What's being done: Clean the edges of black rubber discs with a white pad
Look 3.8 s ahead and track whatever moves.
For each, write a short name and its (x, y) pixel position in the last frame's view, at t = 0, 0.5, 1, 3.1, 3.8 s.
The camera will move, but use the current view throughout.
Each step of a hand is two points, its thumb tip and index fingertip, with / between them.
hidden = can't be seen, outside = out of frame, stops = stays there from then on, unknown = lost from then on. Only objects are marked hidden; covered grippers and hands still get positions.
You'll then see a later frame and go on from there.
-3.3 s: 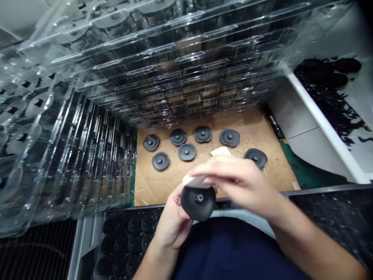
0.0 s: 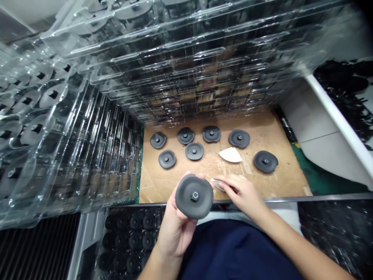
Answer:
black rubber disc: (195, 197) (199, 194) hidden (220, 228) (189, 208)
white triangular pad: (218, 184) (204, 214) (206, 187) (195, 209) (201, 179)
left hand: (189, 209)/(188, 177) (203, 197)/(195, 174) unknown
right hand: (224, 179)/(216, 177) (203, 207)/(188, 207) (245, 193)/(219, 192) (214, 207)/(200, 211) (214, 180)/(202, 178)

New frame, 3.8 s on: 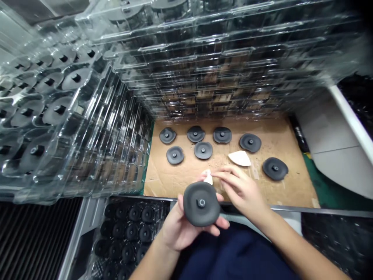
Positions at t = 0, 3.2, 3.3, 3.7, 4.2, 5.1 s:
left hand: (182, 196)/(208, 178) (185, 181)/(196, 180) (182, 177)/(191, 174) (178, 173)/(187, 170) (183, 169)/(188, 166) (185, 166)/(187, 162)

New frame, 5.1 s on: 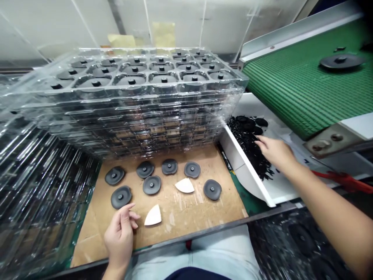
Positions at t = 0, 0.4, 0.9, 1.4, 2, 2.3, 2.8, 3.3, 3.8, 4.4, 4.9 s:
white triangular pad: (153, 216) (153, 216) (153, 216) (153, 216) (153, 216) (153, 216) (153, 216) hidden hidden (133, 248) (117, 257)
black rubber disc: hidden (217, 192) (161, 232) (141, 239) (134, 239) (133, 243) (128, 237) (132, 231) (116, 234) (131, 241) (140, 240)
left hand: (126, 211)/(133, 205) (164, 215)/(169, 210) (141, 230)/(171, 225) (124, 243)/(147, 224) (124, 257)/(140, 220) (125, 264)/(142, 221) (112, 249)/(130, 214) (109, 235)/(132, 212) (100, 242)/(116, 217) (134, 243)/(139, 219) (140, 250)/(144, 215)
right hand: (254, 142)/(253, 139) (228, 186)/(216, 192) (166, 220)/(167, 237) (142, 225)/(140, 234) (129, 237)/(136, 204) (127, 262)/(133, 212) (147, 233)/(148, 210) (158, 222)/(151, 220) (144, 244)/(136, 240) (120, 251)/(106, 252) (129, 265)/(110, 259)

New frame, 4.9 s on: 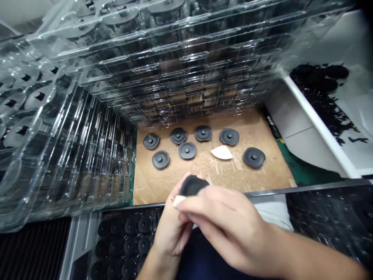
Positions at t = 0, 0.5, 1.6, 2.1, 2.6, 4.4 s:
white triangular pad: (180, 202) (206, 175) (189, 189) (196, 182) (200, 170) hidden
black rubber disc: (195, 191) (194, 204) (196, 192) (198, 199) (202, 209) (202, 213)
left hand: (200, 199)/(192, 172) (180, 214)/(190, 179) (200, 199)/(190, 173) (199, 202)/(192, 176) (188, 216)/(202, 184) (195, 210)/(201, 194)
right hand: (200, 211)/(180, 203) (220, 175)/(202, 174) (192, 193)/(175, 192) (213, 191)/(195, 194) (209, 173)/(195, 170) (203, 198)/(182, 212)

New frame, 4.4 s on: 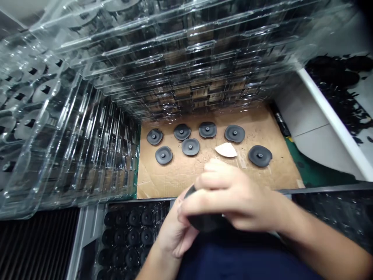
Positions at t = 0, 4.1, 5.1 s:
white triangular pad: hidden (169, 203) (182, 201)
black rubber disc: (204, 212) (198, 210) (196, 193)
left hand: (197, 208)/(204, 192) (189, 198)/(199, 186) (194, 195)/(193, 174)
right hand: (205, 197)/(184, 210) (195, 193)/(174, 203) (205, 212)/(183, 206)

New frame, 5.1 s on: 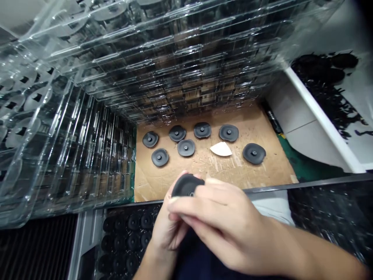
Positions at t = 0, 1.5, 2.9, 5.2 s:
white triangular pad: (173, 201) (180, 179) (219, 171) (197, 171)
left hand: (188, 195)/(187, 175) (181, 205)/(187, 177) (192, 195)/(178, 167) (171, 213)/(179, 177)
right hand: (196, 210)/(175, 206) (199, 193)/(181, 185) (218, 171)/(209, 163) (202, 172)/(189, 173)

